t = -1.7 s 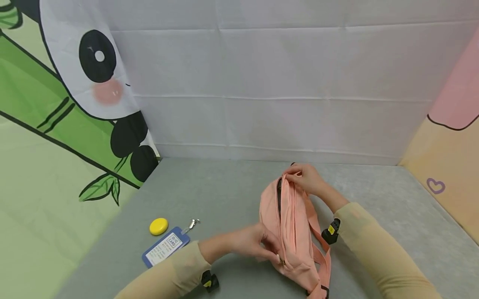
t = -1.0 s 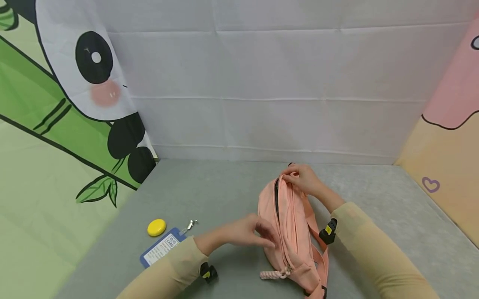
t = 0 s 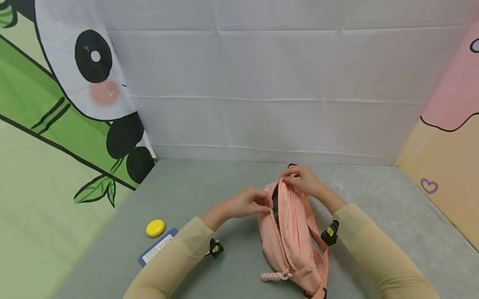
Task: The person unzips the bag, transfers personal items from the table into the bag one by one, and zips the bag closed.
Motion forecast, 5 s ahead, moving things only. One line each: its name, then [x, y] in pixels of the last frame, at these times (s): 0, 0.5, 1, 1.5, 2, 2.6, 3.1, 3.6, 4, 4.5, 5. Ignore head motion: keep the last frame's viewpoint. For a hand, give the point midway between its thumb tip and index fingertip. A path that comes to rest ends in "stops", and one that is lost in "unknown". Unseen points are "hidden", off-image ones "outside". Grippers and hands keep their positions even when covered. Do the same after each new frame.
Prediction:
key with red tag: hidden hidden [203, 253] [203, 253] [203, 253] [203, 253] [203, 253] [203, 253] [181, 265] [182, 266] [189, 259]
left hand: [265, 210] [264, 209] [262, 210] [247, 210] [251, 212] [253, 209] [220, 227] [193, 246] [192, 252] [190, 253] [198, 238]
right hand: [275, 178] [273, 190] [274, 205] [297, 210] [287, 211] [282, 211] [282, 215] stops

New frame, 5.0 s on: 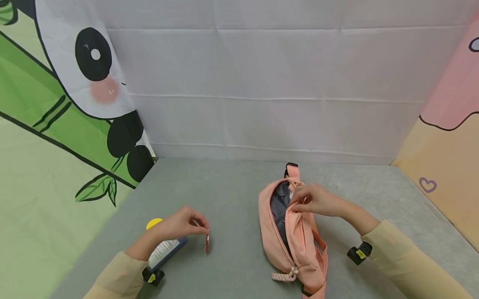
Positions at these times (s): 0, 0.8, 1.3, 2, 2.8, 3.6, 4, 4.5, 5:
pink waist bag: [290, 228] [293, 225] [294, 221] [296, 219] [294, 223] [287, 231] [286, 234] [287, 231] [289, 229]
key with red tag: [207, 242] [261, 198] [279, 179] [294, 180] [289, 186] hidden hidden hidden hidden
left hand: [203, 233] [241, 197] [261, 177] [277, 181] [269, 189] [209, 215] [182, 227] [163, 240] [164, 244]
right hand: [283, 210] [286, 205] [287, 201] [289, 199] [286, 203] [281, 211] stops

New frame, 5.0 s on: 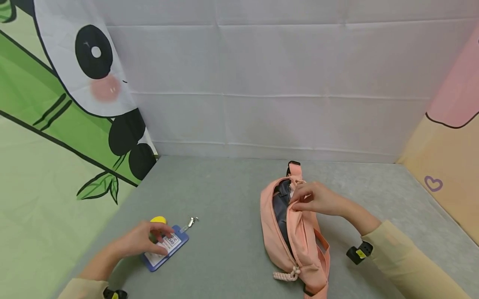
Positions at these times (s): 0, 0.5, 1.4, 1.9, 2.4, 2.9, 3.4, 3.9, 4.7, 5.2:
blue ID card holder with clip: [165, 248] [169, 246] [173, 249] [172, 252] [172, 251] [189, 230] [215, 206] [232, 192] [261, 184] [279, 195]
left hand: [166, 242] [164, 241] [174, 241] [174, 240] [172, 241] [188, 220] [212, 199] [227, 185] [256, 177] [271, 188]

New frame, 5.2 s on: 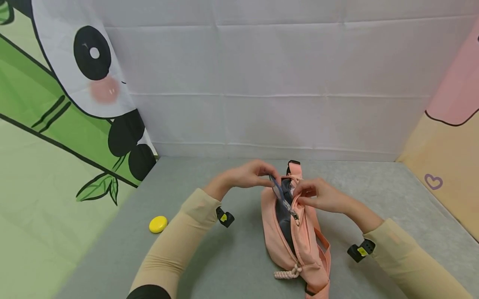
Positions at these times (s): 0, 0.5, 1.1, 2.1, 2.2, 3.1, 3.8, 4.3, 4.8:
blue ID card holder with clip: [279, 194] [287, 199] [277, 203] [273, 210] [272, 210] [276, 219] hidden hidden hidden
left hand: [271, 187] [278, 192] [271, 199] [267, 205] [266, 206] [271, 219] [277, 234] [278, 234] [280, 225]

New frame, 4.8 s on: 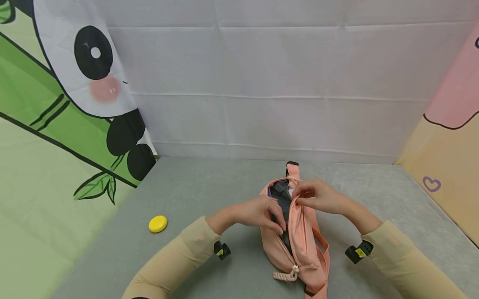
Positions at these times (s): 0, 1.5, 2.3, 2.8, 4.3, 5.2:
round yellow case: [157, 223] [157, 223] [157, 223] [157, 223] [157, 227] [229, 199]
left hand: [276, 231] [230, 217] [167, 225] [151, 227] [158, 227] [225, 200]

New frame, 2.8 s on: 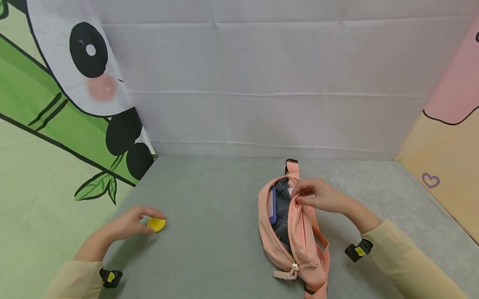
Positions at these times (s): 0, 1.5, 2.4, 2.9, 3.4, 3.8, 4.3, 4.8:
round yellow case: [156, 224] [163, 225] [234, 194] [259, 188] [276, 188] [278, 199] [274, 207] [273, 210]
left hand: [156, 226] [162, 224] [229, 196] [253, 188] [268, 188] [272, 198] [271, 206] [269, 208]

